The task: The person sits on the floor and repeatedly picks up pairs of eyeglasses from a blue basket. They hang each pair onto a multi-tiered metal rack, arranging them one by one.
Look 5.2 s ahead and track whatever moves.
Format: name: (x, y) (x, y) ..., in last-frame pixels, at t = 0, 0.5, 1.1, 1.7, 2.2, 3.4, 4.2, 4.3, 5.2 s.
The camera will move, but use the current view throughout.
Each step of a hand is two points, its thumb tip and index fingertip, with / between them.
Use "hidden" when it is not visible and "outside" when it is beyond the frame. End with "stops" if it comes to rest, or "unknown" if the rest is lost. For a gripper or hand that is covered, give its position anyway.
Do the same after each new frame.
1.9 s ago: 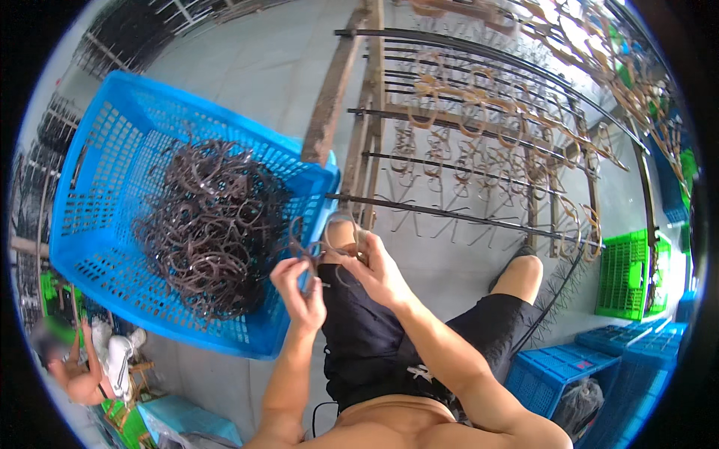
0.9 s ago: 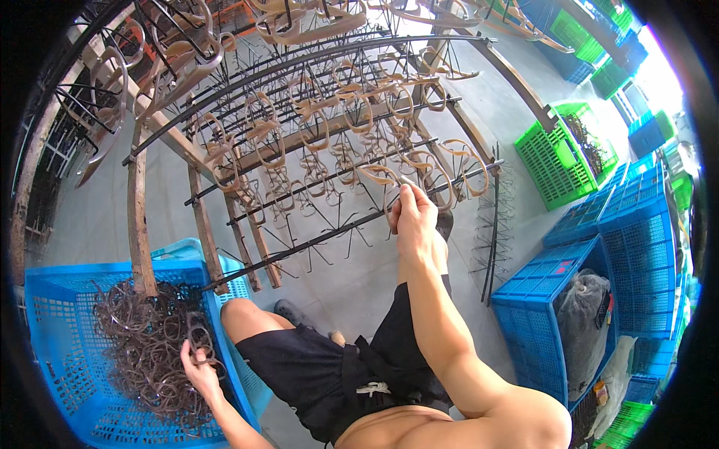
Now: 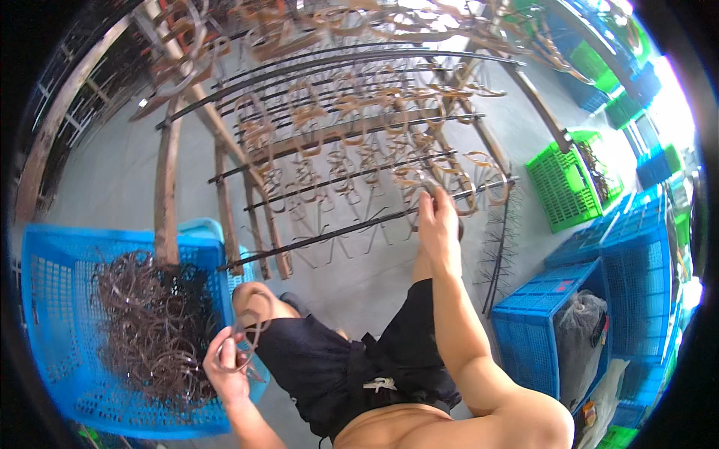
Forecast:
brown eyeglass frame: (252, 328) (320, 326) (372, 315) (381, 235) (382, 208) (364, 209) stops
brown eyeglass frame: (238, 357) (296, 360) (353, 351) (338, 306) (304, 309) (313, 310) (332, 323) (329, 336) (327, 218)
left hand: (227, 339)/(226, 329) (287, 327)/(299, 317) (348, 344)/(343, 330) (332, 310)/(338, 294) (314, 326)/(308, 307) (317, 329)/(310, 318) (324, 329)/(320, 321) (330, 344)/(321, 335) (199, 322)/(189, 314)
right hand: (423, 194)/(428, 190) (334, 338)/(320, 300) (362, 323)/(359, 297) (389, 236)/(387, 224) (394, 210)/(396, 200) (376, 204)/(375, 195) (368, 241)/(378, 211) (333, 317)/(318, 288) (346, 214)/(338, 209)

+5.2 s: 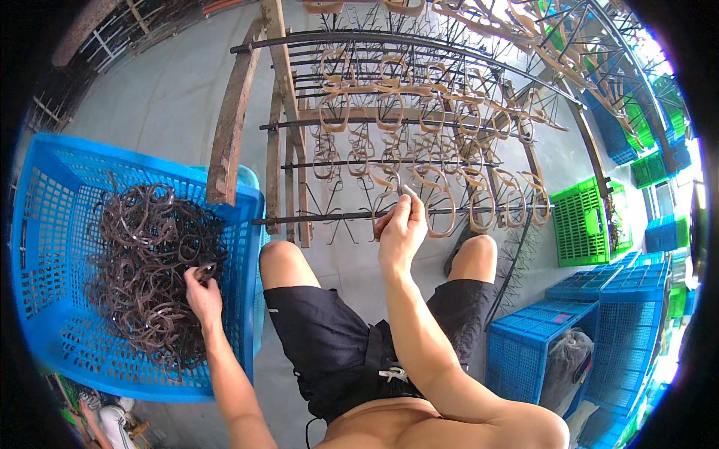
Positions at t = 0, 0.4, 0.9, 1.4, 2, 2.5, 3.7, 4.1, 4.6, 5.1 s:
brown eyeglass frame: (476, 200) (476, 200) (476, 200) (476, 200) (476, 200) (476, 200) (476, 200) (476, 200) (476, 200) (455, 242)
brown eyeglass frame: (436, 201) (436, 201) (436, 201) (436, 201) (436, 201) (436, 201) (436, 201) (436, 201) (436, 201) (403, 247)
brown eyeglass frame: (388, 196) (380, 198) (375, 201) (382, 203) (382, 203) (382, 203) (382, 203) (382, 203) (382, 203) (356, 251)
brown eyeglass frame: (204, 273) (211, 311) (209, 308) (266, 274) (303, 316) (306, 222) (329, 203) (314, 200) (324, 201) (327, 262)
brown eyeglass frame: hidden (186, 303) (185, 298) (238, 324) (275, 316) (267, 282) (271, 230) (262, 227) (275, 226) (284, 281)
brown eyeglass frame: (510, 199) (510, 199) (510, 199) (510, 199) (510, 199) (510, 199) (510, 199) (510, 199) (510, 199) (494, 239)
brown eyeglass frame: (536, 198) (536, 198) (536, 198) (536, 198) (536, 198) (536, 198) (536, 198) (536, 198) (536, 198) (526, 236)
left hand: (206, 278)/(197, 268) (210, 296)/(199, 286) (209, 293)/(210, 291) (254, 298)/(250, 289) (314, 304)/(310, 298) (314, 269)/(315, 249) (305, 213)/(306, 208) (293, 213)/(298, 213) (307, 209)/(310, 217) (290, 290)/(285, 280)
right hand: (406, 197)/(397, 191) (397, 197)/(392, 189) (381, 196)/(386, 187) (382, 220)/(403, 198) (313, 293)/(307, 256) (326, 245)/(321, 234) (344, 204)/(343, 199) (319, 212)/(328, 195) (331, 208)/(339, 193) (350, 270)/(356, 266)

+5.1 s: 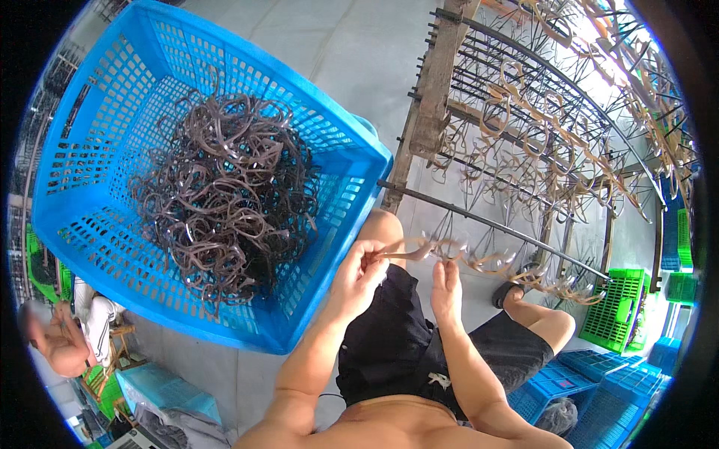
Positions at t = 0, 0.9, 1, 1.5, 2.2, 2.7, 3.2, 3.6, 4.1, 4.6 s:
brown eyeglass frame: (532, 276) hidden hidden hidden (532, 248) stops
brown eyeglass frame: (492, 263) (508, 238) stops
brown eyeglass frame: (452, 249) (472, 228) stops
brown eyeglass frame: (422, 249) (437, 210) stops
brown eyeglass frame: (393, 255) (437, 372) (457, 356) (607, 277) (593, 262) (597, 264) (608, 274) stops
brown eyeglass frame: hidden hidden hidden hidden (295, 197) (349, 219) (506, 329) (525, 300) (540, 298) (591, 271)
brown eyeglass frame: hidden hidden hidden hidden hidden (319, 230) (504, 276) (504, 286) (543, 322) (498, 335)
brown eyeglass frame: (562, 287) (560, 269) (560, 267) (559, 258) stops
brown eyeglass frame: (584, 295) hidden hidden hidden hidden hidden (604, 282) (604, 282) (604, 282) hidden
left hand: (387, 264)/(385, 252) (449, 356)/(459, 358) (452, 348)/(460, 345) (284, 213)/(268, 206) (273, 204)/(269, 192) (320, 221)/(323, 207) (502, 305)/(504, 290) (512, 296)/(513, 277) (546, 343)/(549, 334) (505, 303)/(509, 318)
right hand: (439, 265)/(441, 263) (464, 342)/(450, 304) (479, 338)/(464, 313) (609, 290)/(608, 285) (603, 270)/(601, 265) (608, 272)/(605, 267) (523, 336)/(533, 302) (526, 324)/(534, 296) (534, 310)/(527, 310) (596, 284)/(594, 276)

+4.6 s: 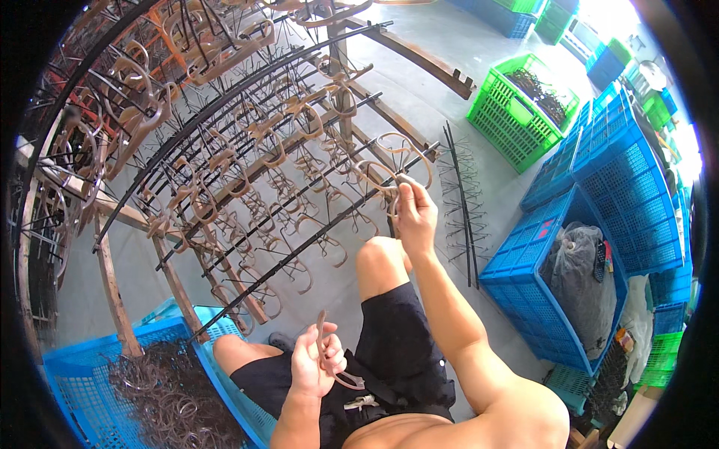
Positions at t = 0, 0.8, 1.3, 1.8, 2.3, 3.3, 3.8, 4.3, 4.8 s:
brown eyeglass frame: (384, 185) (366, 179) (365, 183) (370, 188) stops
brown eyeglass frame: (335, 354) (335, 329) (327, 321) (326, 350) (336, 211) (320, 219) (324, 215) (330, 216) (330, 216)
brown eyeglass frame: hidden hidden hidden hidden hidden (201, 395) (207, 384) (210, 387) (192, 379)
left hand: (309, 329)/(329, 333) (320, 340)/(323, 332) (320, 341)/(319, 328) (322, 347)/(321, 341) (206, 380)/(196, 385) (188, 387)/(188, 384) (202, 387)/(202, 382) (200, 387)/(204, 384) (192, 403)/(194, 394)
right hand: (403, 187)/(396, 181) (389, 179)/(382, 185) (378, 185)/(375, 177) (335, 343)/(322, 331) (358, 209)/(352, 201) (336, 223)/(336, 209) (342, 216)/(341, 208) (354, 168)/(371, 148) (308, 221)/(316, 186)

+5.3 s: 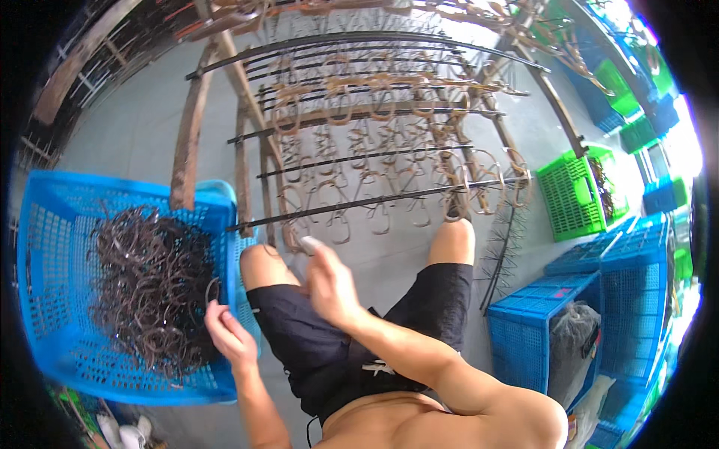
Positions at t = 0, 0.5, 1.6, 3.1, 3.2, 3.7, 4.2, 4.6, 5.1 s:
brown eyeglass frame: (290, 249) (415, 188) (390, 189) (408, 191) stops
brown eyeglass frame: (213, 297) (206, 316) (209, 307) (364, 195) (359, 194) (349, 193) (376, 202) (361, 199) (361, 199)
brown eyeglass frame: hidden hidden hidden hidden hidden hidden hidden (206, 293) (212, 322)
left hand: (225, 318)/(217, 302) (221, 332)/(200, 315) (202, 309)/(197, 302) (285, 218)/(286, 217) (285, 219)/(287, 217) (289, 219)/(290, 216) (238, 255)/(235, 253) (218, 287)/(214, 293) (178, 311)/(196, 319)
right hand: (317, 264)/(313, 245) (430, 197)/(427, 188) (401, 194)/(406, 182) (379, 198)/(377, 190) (378, 196)/(373, 188) (353, 201)/(359, 188) (390, 193)/(383, 195) (368, 230)/(388, 200) (236, 298)/(220, 276)

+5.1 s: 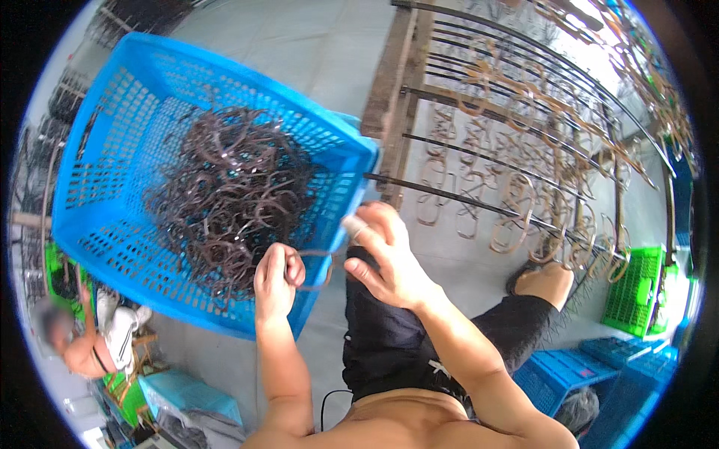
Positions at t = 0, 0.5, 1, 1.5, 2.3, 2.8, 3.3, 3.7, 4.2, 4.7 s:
black metal rod with wire hooks: (511, 213) (511, 213) (511, 213) (511, 213) (511, 213) (511, 213) (521, 216) (529, 238) (581, 145) (628, 159)
brown eyeglass frame: (619, 253) (619, 253) (619, 253) (619, 253) (619, 253) (619, 253) (621, 250) (651, 276) (682, 206) hidden
brown eyeglass frame: (603, 247) (603, 247) (603, 247) (603, 247) (603, 247) (603, 247) (605, 243) (639, 276) hidden hidden
brown eyeglass frame: (581, 238) (581, 238) (581, 238) (581, 238) (581, 238) (581, 238) (580, 231) (618, 269) hidden hidden
brown eyeglass frame: (550, 228) (550, 228) (550, 228) (550, 228) (550, 228) (550, 228) (542, 214) (573, 254) hidden hidden
brown eyeglass frame: (513, 213) (513, 213) (513, 213) (513, 213) (513, 213) (513, 213) (492, 198) (505, 234) hidden hidden
brown eyeglass frame: (309, 269) (471, 209) (469, 191) (466, 190) (466, 199) (463, 193) (436, 184) (433, 199) hidden hidden
left hand: (272, 245)/(289, 259) (416, 197)/(413, 189) (445, 207)/(439, 194) (449, 208)/(438, 195) (427, 194)/(431, 197) (443, 182)/(443, 194) (403, 184)/(401, 172) (383, 202)/(387, 186) (385, 87)/(382, 69) (372, 42)/(355, 16)
right hand: (357, 257)/(353, 229) (482, 229)/(479, 215) (471, 208)/(479, 194) (476, 205)/(480, 191) (450, 201)/(461, 185) (460, 239)/(475, 215) (607, 266)/(619, 251) (636, 269)/(639, 262) (662, 219)/(664, 207) (657, 292)/(663, 291)

